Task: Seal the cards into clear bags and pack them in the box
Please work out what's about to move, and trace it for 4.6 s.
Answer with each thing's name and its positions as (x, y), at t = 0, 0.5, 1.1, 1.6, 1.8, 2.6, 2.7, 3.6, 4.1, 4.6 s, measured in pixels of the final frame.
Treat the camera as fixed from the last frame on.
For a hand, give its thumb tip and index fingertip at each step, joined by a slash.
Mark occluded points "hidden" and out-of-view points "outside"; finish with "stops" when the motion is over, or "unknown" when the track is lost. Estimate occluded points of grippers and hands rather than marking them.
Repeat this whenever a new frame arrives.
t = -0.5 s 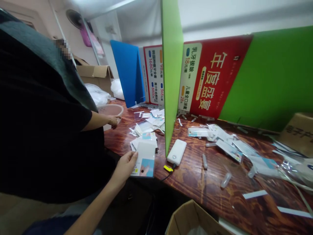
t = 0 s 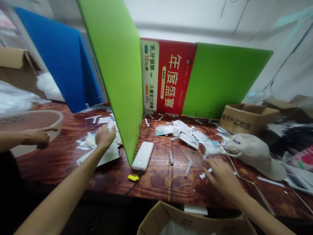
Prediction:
white card in clear bag: hidden (190, 131) (199, 200) outside outside outside outside outside outside outside
left hand: (119, 125)/(117, 125) (160, 175)/(158, 166) (182, 195)/(193, 177) outside/(227, 228) outside/(212, 219) outside/(172, 225) outside/(180, 230) outside/(184, 218) outside/(176, 203) outside/(175, 228)
right hand: (206, 165)/(202, 161) (190, 138)/(187, 134) outside/(200, 221) outside outside/(209, 227) unknown

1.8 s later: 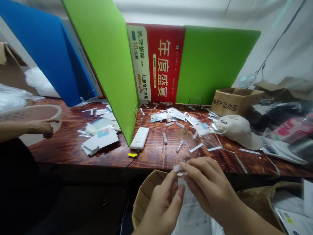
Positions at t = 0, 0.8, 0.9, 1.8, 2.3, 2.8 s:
white card in clear bag: (191, 208) (169, 209) (176, 213) (182, 204) (171, 183) (182, 189)
left hand: (185, 187)/(188, 169) (157, 179)/(159, 176) (163, 183)/(165, 179) (171, 206)/(169, 174) (164, 189)/(164, 166) (171, 204)/(160, 175)

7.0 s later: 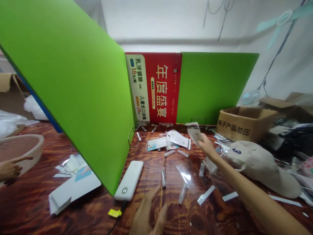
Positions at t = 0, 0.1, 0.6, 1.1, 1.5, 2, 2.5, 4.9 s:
white card in clear bag: (195, 134) (193, 144) outside hidden hidden outside hidden hidden
white card in clear bag: (156, 144) (156, 144) (156, 144) (156, 144) (156, 144) (156, 144) (156, 144) (168, 143)
left hand: (161, 203)/(159, 186) (175, 191)/(161, 168) outside unknown
right hand: (191, 139)/(192, 136) (193, 147)/(188, 145) outside unknown

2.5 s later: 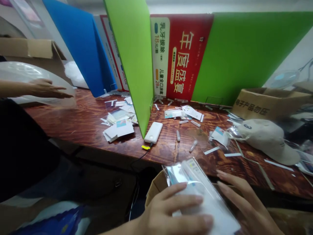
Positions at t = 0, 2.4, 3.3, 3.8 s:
white card in clear bag: (173, 114) (184, 110) (201, 159) (195, 193)
left hand: outside (185, 112)/(188, 107) (194, 165)/(205, 143) (184, 170)/(187, 154)
right hand: (225, 211)/(214, 193) (247, 146)/(235, 133) (202, 166)/(187, 157) (194, 159)/(185, 151)

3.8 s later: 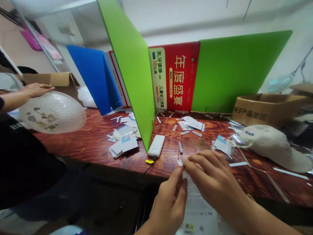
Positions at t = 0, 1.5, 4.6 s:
white card in clear bag: hidden (185, 124) (191, 136)
left hand: (185, 182)/(187, 166) outside (187, 164)/(184, 153)
right hand: (191, 170)/(183, 163) (228, 223)/(220, 199) (184, 136)/(179, 140)

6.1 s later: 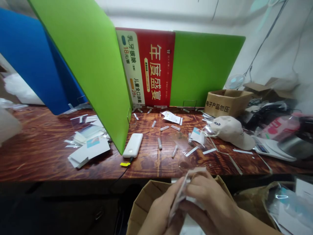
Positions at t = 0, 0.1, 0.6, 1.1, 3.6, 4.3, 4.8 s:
white card in clear bag: (182, 197) (186, 206) (171, 216) (152, 212) hidden hidden hidden
white card in clear bag: (171, 116) (171, 116) (171, 116) (171, 116) (176, 112) (199, 152) outside
left hand: (184, 208)/(183, 179) (180, 204)/(180, 179) (170, 198)/(180, 199) (138, 191)/(142, 185) (177, 111)/(176, 112) unknown
right hand: (185, 203)/(179, 201) (186, 197)/(178, 198) (170, 192)/(164, 189) (197, 205)/(194, 214) unknown

